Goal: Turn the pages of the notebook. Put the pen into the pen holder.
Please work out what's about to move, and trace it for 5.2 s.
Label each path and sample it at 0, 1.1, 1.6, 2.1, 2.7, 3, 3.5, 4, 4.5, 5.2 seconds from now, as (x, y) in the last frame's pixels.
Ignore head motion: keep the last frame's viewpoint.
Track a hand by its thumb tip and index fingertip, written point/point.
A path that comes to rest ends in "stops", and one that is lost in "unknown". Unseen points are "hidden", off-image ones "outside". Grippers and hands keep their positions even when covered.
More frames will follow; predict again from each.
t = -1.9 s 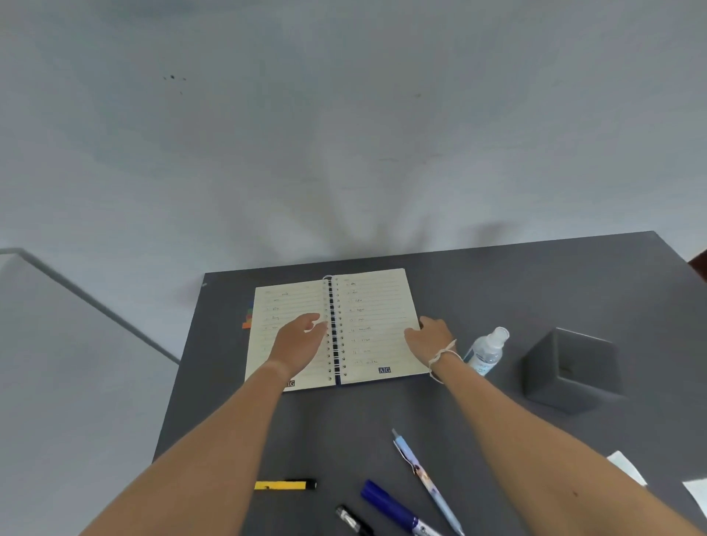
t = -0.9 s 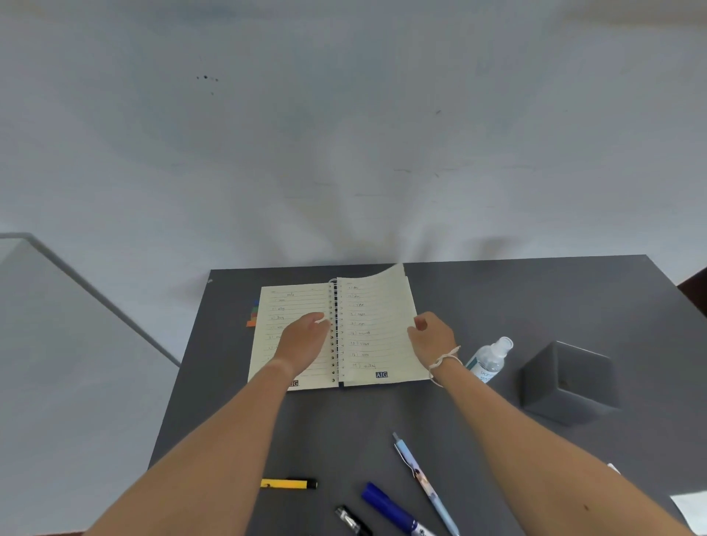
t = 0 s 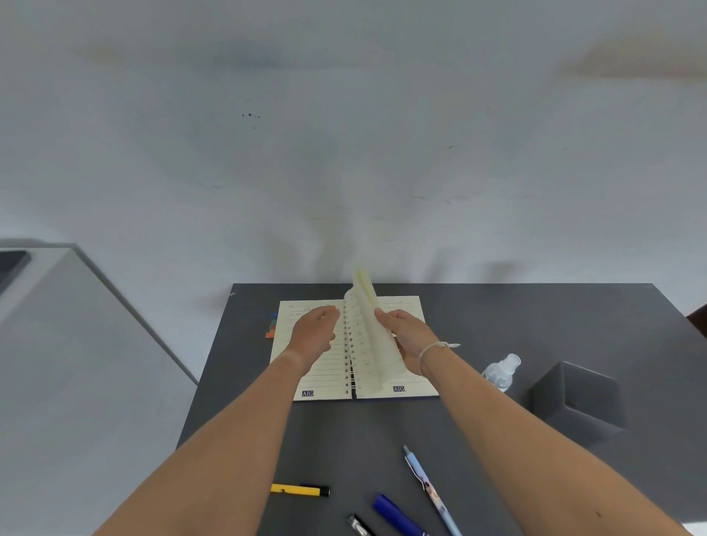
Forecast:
light blue pen: (432, 491) (432, 491) (432, 491) (432, 491) (432, 491) (432, 491) (432, 491) (432, 491) (432, 491) (424, 475)
left hand: (336, 310)/(344, 311) (303, 303)/(309, 314) (289, 334)/(297, 315) (287, 348)/(281, 312) (327, 376)/(322, 349) (319, 384)/(315, 355) (314, 387)/(312, 356) (297, 403)/(296, 374) (290, 468)/(294, 437) (277, 498)/(282, 490)
right hand: (373, 310)/(378, 326) (339, 308)/(335, 319) (402, 314)/(401, 316) (426, 337)/(427, 320) (377, 372)/(383, 348) (381, 377)/(384, 351) (383, 377)/(386, 353) (391, 397)/(397, 372) (404, 442)/(410, 425) (429, 485)/(434, 483)

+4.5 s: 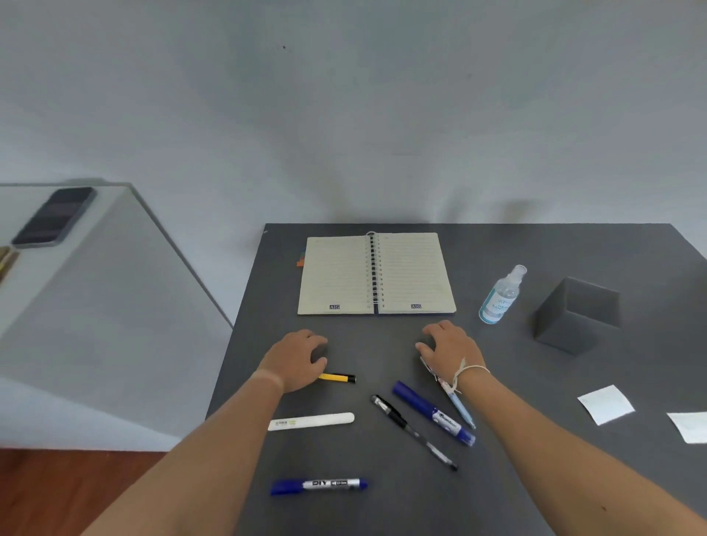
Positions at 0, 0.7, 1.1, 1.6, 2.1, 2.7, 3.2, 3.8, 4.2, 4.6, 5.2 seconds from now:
yellow and black pen: (329, 377) (326, 388) (320, 384) (323, 399) (360, 311) (516, 242) (570, 242) (575, 301) stops
white pen: (308, 421) (308, 421) (308, 421) (325, 413) (404, 360) (515, 286) (581, 262) (577, 287) stops
light blue pen: (454, 398) (436, 368) (423, 374) (419, 384) (483, 322) (678, 289) (686, 256) (612, 300) (612, 313) stops
blue marker: (433, 413) (433, 413) (433, 413) (417, 394) (483, 367) (625, 316) (643, 278) (618, 280) (590, 292) stops
left hand: (323, 358)/(325, 339) (313, 380)/(317, 378) (316, 390)/(313, 396) (323, 416)/(317, 412) (361, 323)/(354, 332) (532, 242)/(542, 240) (587, 236)/(597, 231) (567, 248)/(584, 244) (573, 239)/(588, 232) (583, 225)/(608, 219) (439, 280)/(454, 272)
right hand: (420, 343)/(426, 333) (441, 376)/(445, 374) (425, 384)/(428, 382) (420, 405)/(431, 403) (470, 328)/(484, 343) (659, 282)/(655, 287) (678, 235)/(671, 247) (638, 251)/(632, 259) (662, 245)/(654, 241) (673, 229)/(658, 224) (530, 291)/(518, 280)

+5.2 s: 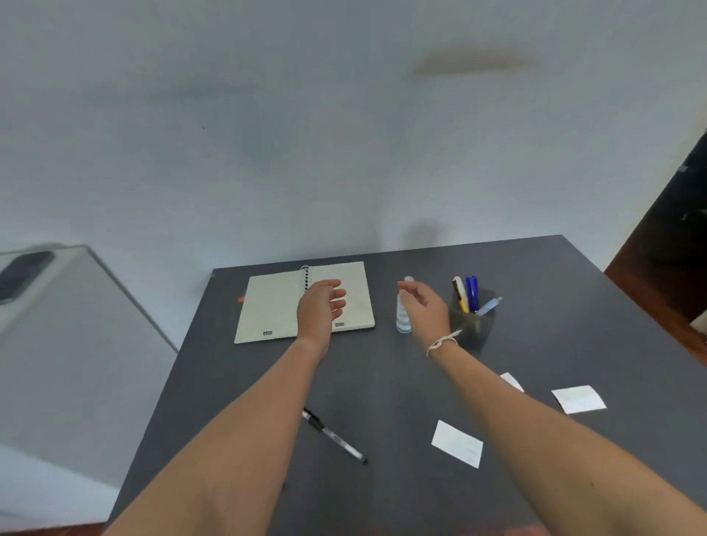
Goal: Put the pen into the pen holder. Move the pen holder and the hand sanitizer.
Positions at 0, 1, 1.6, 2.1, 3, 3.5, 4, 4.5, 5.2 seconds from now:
blue and white marker: hidden (258, 489) (333, 389) (452, 287) (460, 286) (463, 295) stops
black and clear pen: (334, 435) (331, 428) (401, 377) (507, 274) (489, 289) (489, 295) stops
left hand: (329, 290)/(341, 283) (252, 499)/(258, 487) (341, 384)/(343, 372) (447, 276)/(455, 249) (466, 288)/(471, 275) (460, 290)/(464, 279) (447, 313)/(450, 301) (445, 345)/(444, 323) (459, 336)/(456, 314)
right hand: (404, 292)/(398, 285) (346, 444)/(347, 434) (409, 376)/(408, 371) (516, 264)/(527, 244) (503, 280)/(497, 270) (509, 286)/(506, 272) (513, 309)/(511, 297) (502, 352)/(510, 337) (484, 335)/(495, 311)

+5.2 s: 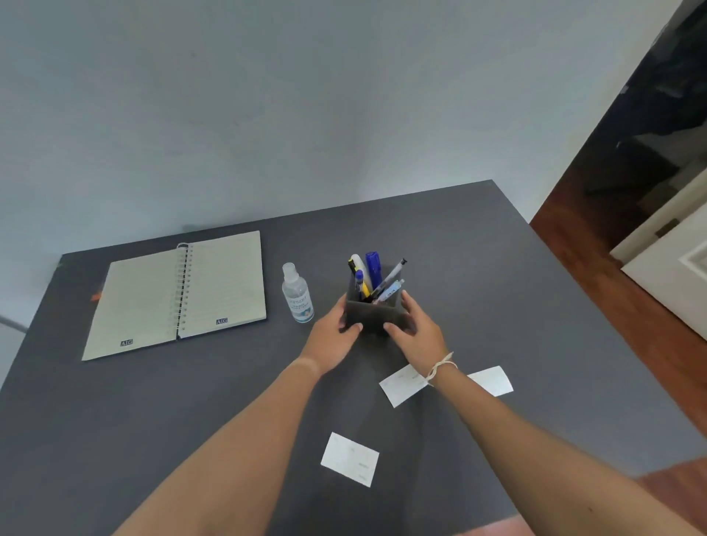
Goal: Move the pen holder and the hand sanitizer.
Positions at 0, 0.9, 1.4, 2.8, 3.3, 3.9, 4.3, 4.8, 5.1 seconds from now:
yellow and black pen: (363, 288) (371, 211) (370, 193) (366, 180) stops
white pen: (359, 266) (360, 192) (360, 175) (359, 165) stops
light blue pen: (389, 291) (394, 204) (391, 185) (389, 176) stops
blue marker: (374, 270) (375, 194) (373, 176) (370, 168) stops
blue and white marker: (359, 283) (368, 205) (367, 185) (368, 174) stops
black and clear pen: (389, 279) (391, 192) (388, 175) (387, 165) stops
black mesh pen holder: (376, 308) (383, 225) (380, 206) (377, 197) stops
hand sanitizer bottle: (297, 295) (297, 295) (297, 295) (297, 295) (297, 295) (297, 295) (294, 294) (303, 288) (342, 264)
left hand: (359, 327)/(358, 299) (371, 242)/(361, 224) (368, 220)/(360, 204) (373, 238)/(364, 226) (349, 314)/(345, 301) (283, 369)/(279, 345) (283, 375)/(282, 351) (282, 372)/(283, 348) (320, 342)/(316, 320)
right hand: (386, 325)/(402, 291) (399, 234)/(398, 209) (395, 214)/(393, 194) (403, 223)/(407, 204) (386, 285)/(388, 265) (305, 305)/(316, 278) (292, 302)/(297, 278) (302, 293)/(306, 278) (343, 267)/(345, 255)

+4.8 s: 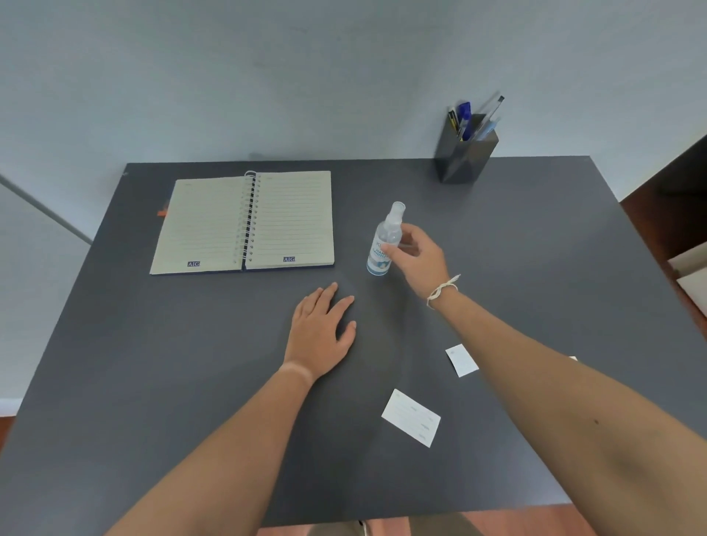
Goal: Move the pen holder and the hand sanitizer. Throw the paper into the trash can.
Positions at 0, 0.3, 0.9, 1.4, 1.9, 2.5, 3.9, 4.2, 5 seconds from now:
hand sanitizer bottle: (386, 240) (433, 222) (529, 176) (528, 160) (520, 149) (517, 146) (517, 154) stops
white paper slip: (463, 359) (463, 359) (463, 359) (463, 359) (463, 359) (463, 359) (463, 359) (470, 351) (482, 362)
left hand: (352, 322)/(348, 299) (392, 299)/(387, 276) (474, 256)/(466, 236) (487, 252)/(474, 234) (481, 254)/(471, 237) (479, 256)/(469, 240) (483, 316)/(470, 297) (489, 365)/(466, 323) (479, 374)/(482, 367)
right hand: (383, 245)/(388, 230) (433, 225)/(436, 212) (527, 177)/(529, 166) (527, 164)/(528, 153) (520, 152)/(521, 141) (518, 147)/(516, 137) (540, 290)/(534, 267) (545, 342)/(540, 314) (559, 384)/(555, 372)

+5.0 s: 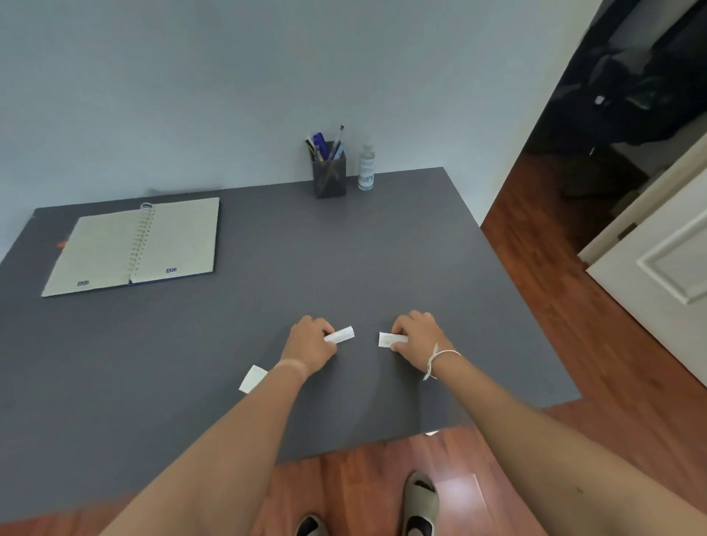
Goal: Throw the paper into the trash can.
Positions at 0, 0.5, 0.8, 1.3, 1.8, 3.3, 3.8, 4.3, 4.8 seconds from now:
white paper slip: (339, 336) (337, 322) (330, 316) (334, 313) (347, 313) (239, 358) (220, 371) (224, 368) (245, 357)
white paper slip: (393, 340) (386, 319) (388, 314) (380, 313) (362, 309) (239, 358) (220, 372) (224, 368) (245, 357)
white paper slip: (254, 380) (254, 380) (254, 380) (254, 380) (254, 380) (254, 380) (255, 392) (260, 387) (285, 362)
left hand: (327, 343)/(334, 338) (331, 335)/(328, 326) (327, 329)/(321, 323) (316, 321)/(323, 311) (329, 321)/(333, 304) (215, 374)/(224, 351) (196, 387)/(204, 363) (199, 382)/(208, 358) (219, 371)/(229, 348)
right hand: (395, 343)/(395, 335) (389, 332)/(398, 322) (384, 315)/(389, 314) (386, 312)/(381, 298) (379, 306)/(362, 294) (283, 375)/(286, 362) (274, 394)/(282, 373) (291, 376)/(290, 371) (314, 352)/(303, 353)

